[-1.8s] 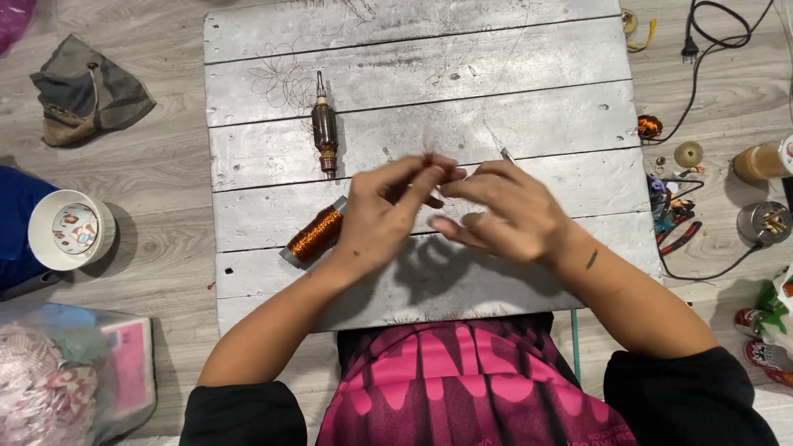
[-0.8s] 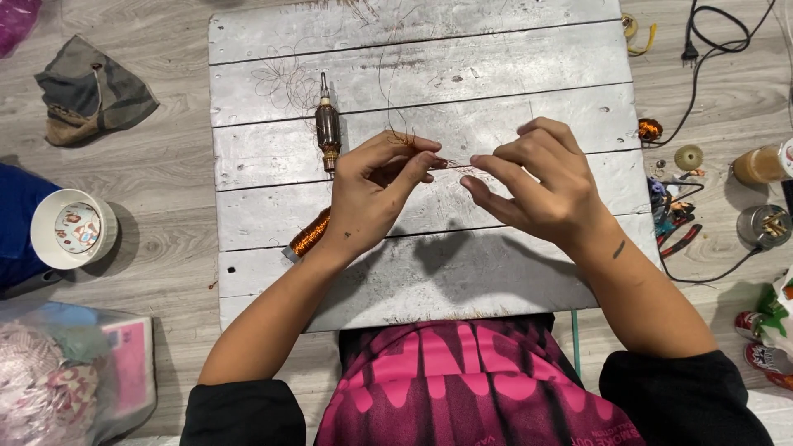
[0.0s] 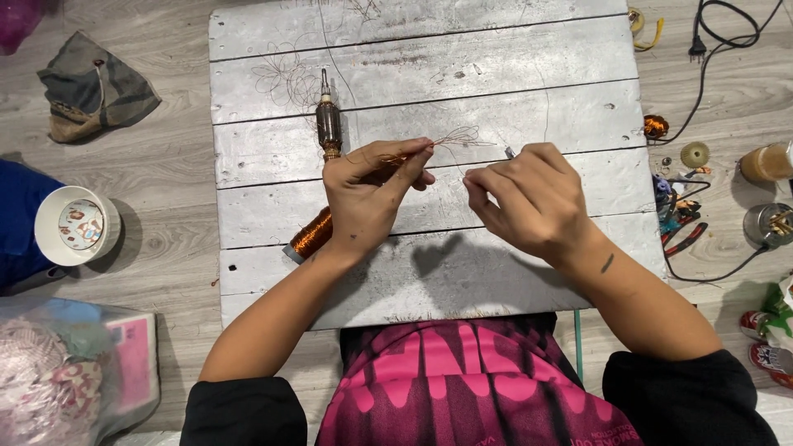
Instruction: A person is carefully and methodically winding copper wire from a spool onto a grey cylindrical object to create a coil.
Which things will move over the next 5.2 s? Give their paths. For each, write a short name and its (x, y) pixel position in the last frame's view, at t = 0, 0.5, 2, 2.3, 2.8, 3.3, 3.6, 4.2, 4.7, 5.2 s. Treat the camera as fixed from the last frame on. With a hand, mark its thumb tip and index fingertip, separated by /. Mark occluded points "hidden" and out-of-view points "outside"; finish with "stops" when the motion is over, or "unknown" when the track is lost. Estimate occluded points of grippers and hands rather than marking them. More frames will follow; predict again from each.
tangled bunch of thin copper wire: (436, 144) (449, 169) (451, 172) (453, 169) (465, 157) (470, 165) (463, 163) (468, 165) (476, 179) (469, 190)
left hand: (433, 155)/(431, 143) (438, 170)/(433, 159) (441, 167)/(446, 172) (454, 187)/(457, 182) (443, 198)/(397, 199) (445, 183)/(450, 178) (449, 187)/(445, 175) (449, 191)/(449, 179) (464, 207)/(465, 188) (458, 204)/(466, 192)
right hand: (479, 166)/(471, 178) (481, 153)/(476, 154) (460, 174)/(461, 163) (466, 170)/(468, 165) (472, 154)/(469, 156) (492, 154)/(485, 135) (469, 211)/(491, 218) (462, 174)/(490, 172) (469, 182)/(489, 161) (464, 196)/(481, 160)

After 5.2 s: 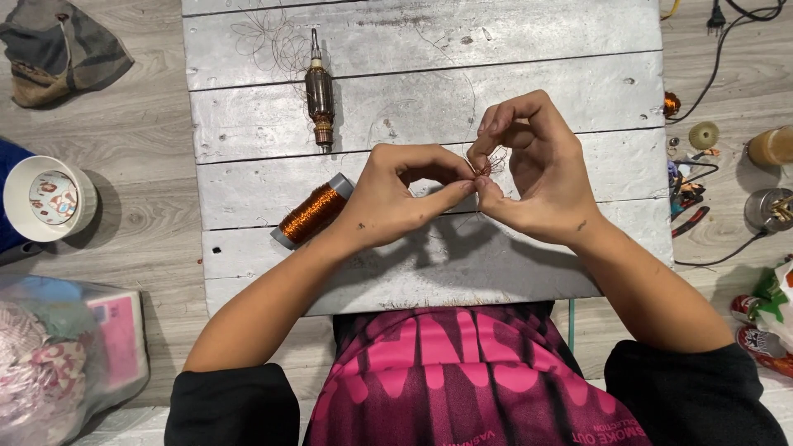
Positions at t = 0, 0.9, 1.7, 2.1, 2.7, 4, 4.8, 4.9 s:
tangled bunch of thin copper wire: (483, 170) (476, 171) (473, 164) (471, 172) (467, 178) (453, 177) (461, 172) (461, 175)
left hand: (470, 186)/(480, 173) (459, 170)/(463, 178) (459, 167)/(399, 168) (467, 178)/(407, 157) (462, 192)/(411, 162) (458, 179)/(410, 159) (459, 166)/(414, 158) (456, 164)/(414, 156)
right hand: (476, 177)/(499, 137) (485, 171)/(512, 130) (487, 156)/(484, 135) (471, 153)/(482, 142) (478, 159)/(483, 136) (481, 168)/(505, 159) (466, 177)/(488, 149) (470, 177)/(490, 148)

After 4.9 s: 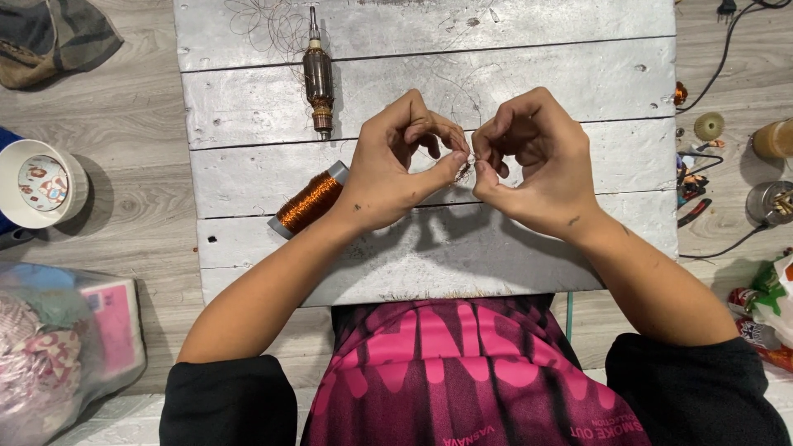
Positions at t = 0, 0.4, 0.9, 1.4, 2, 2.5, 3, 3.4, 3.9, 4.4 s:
tangled bunch of thin copper wire: (467, 165) (471, 161) (463, 167) (454, 167) (460, 168) (471, 132) (502, 76) (512, 36) (572, 20) (524, 46)
left hand: (462, 153)/(419, 144) (458, 152)/(419, 140) (458, 149)/(414, 141) (459, 147)/(412, 138) (454, 157)/(428, 144) (436, 123)/(427, 66) (413, 156)/(421, 152) (471, 185)/(491, 181) (322, 68)/(374, 56) (300, 256)/(273, 177)
right hand: (476, 166)/(499, 136) (482, 153)/(497, 121) (484, 136)/(480, 132) (487, 136)/(489, 134) (488, 148)/(487, 143) (525, 112)/(526, 123) (550, 84)/(544, 93) (546, 67)/(547, 58) (588, 30)/(590, 29) (555, 52)/(558, 46)

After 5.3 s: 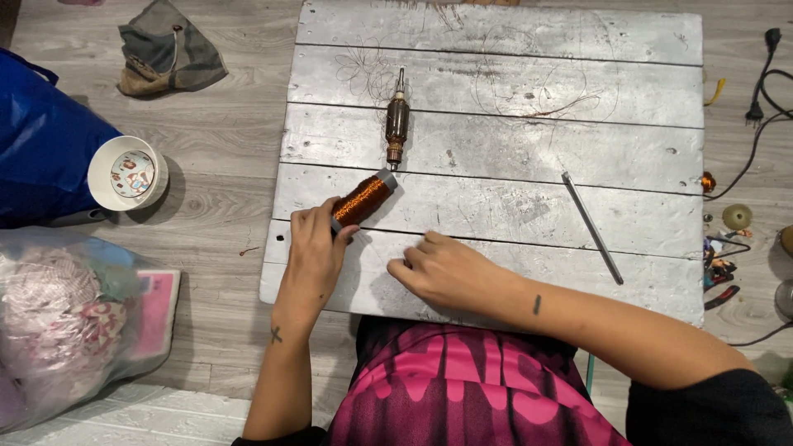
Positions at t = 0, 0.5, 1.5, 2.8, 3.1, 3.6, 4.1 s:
grey tube wound with copper wire: (362, 199) (341, 173) (466, 230) (479, 229) (503, 159) (548, 165) (563, 164)
tangled bunch of thin copper wire: (548, 114) (548, 114) (508, 131) hidden hidden hidden hidden
left hand: (357, 229)/(337, 200) (335, 200)/(312, 168) (418, 231)/(445, 198) (436, 232)/(460, 181) (474, 184)/(473, 128) (506, 180)/(533, 140) (514, 177)/(524, 171)
right hand: (409, 274)/(402, 269) (450, 286)/(422, 269) (490, 175)/(484, 183) (462, 220)/(451, 217) (463, 202)/(447, 205) (576, 178)/(563, 114) (534, 177)/(546, 123)

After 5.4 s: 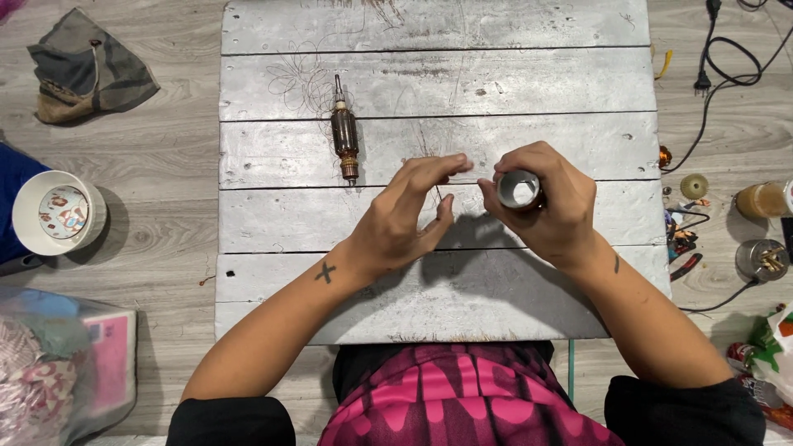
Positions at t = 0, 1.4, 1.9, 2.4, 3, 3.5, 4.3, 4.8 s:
grey tube wound with copper wire: (522, 193) (526, 225) (520, 218) (516, 209) (519, 196) (518, 196) (522, 204) (518, 209)
tangled bunch of thin copper wire: (437, 188) (465, 170) (466, 177) (464, 186) (458, 185) (461, 193) (469, 197) (467, 199)
left hand: (451, 191)/(462, 153) (455, 196)/(455, 177) (461, 203)/(454, 195) (454, 198)/(450, 201) (444, 193)/(443, 191) (448, 200)/(447, 197) (448, 200)/(460, 196) (452, 203)/(458, 193)
right hand: (485, 177)/(503, 166) (479, 193)/(498, 203) (482, 188)/(496, 198) (460, 196)/(489, 199) (468, 186)/(486, 187) (468, 196)/(487, 188) (474, 200)/(487, 199) (470, 198)/(485, 201)

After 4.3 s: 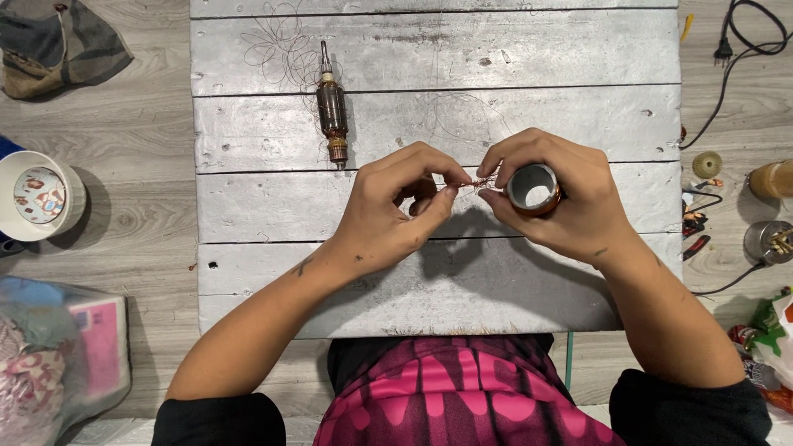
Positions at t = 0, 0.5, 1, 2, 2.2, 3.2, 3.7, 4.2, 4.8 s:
grey tube wound with copper wire: (534, 191) (530, 197) (532, 184) (524, 205) (518, 214) (517, 220) (546, 198) (546, 168) (555, 141)
tangled bunch of thin copper wire: (475, 183) (472, 186) (486, 189) (477, 206) (474, 208) (460, 206) (456, 179) (470, 196) (480, 195)
left hand: (451, 186)/(465, 182) (456, 188)/(462, 178) (466, 190)/(472, 191) (465, 212)/(467, 210) (464, 211)/(471, 210) (452, 209)/(456, 210) (437, 183)/(449, 180) (465, 210)/(463, 210) (464, 196)/(470, 200)
right hand: (479, 186)/(495, 186) (475, 184)/(492, 188) (479, 193)/(495, 187) (485, 209)/(490, 208) (477, 214)/(483, 214) (476, 202)/(484, 212) (502, 184)/(514, 194) (488, 170)/(515, 158) (513, 127)/(534, 123)

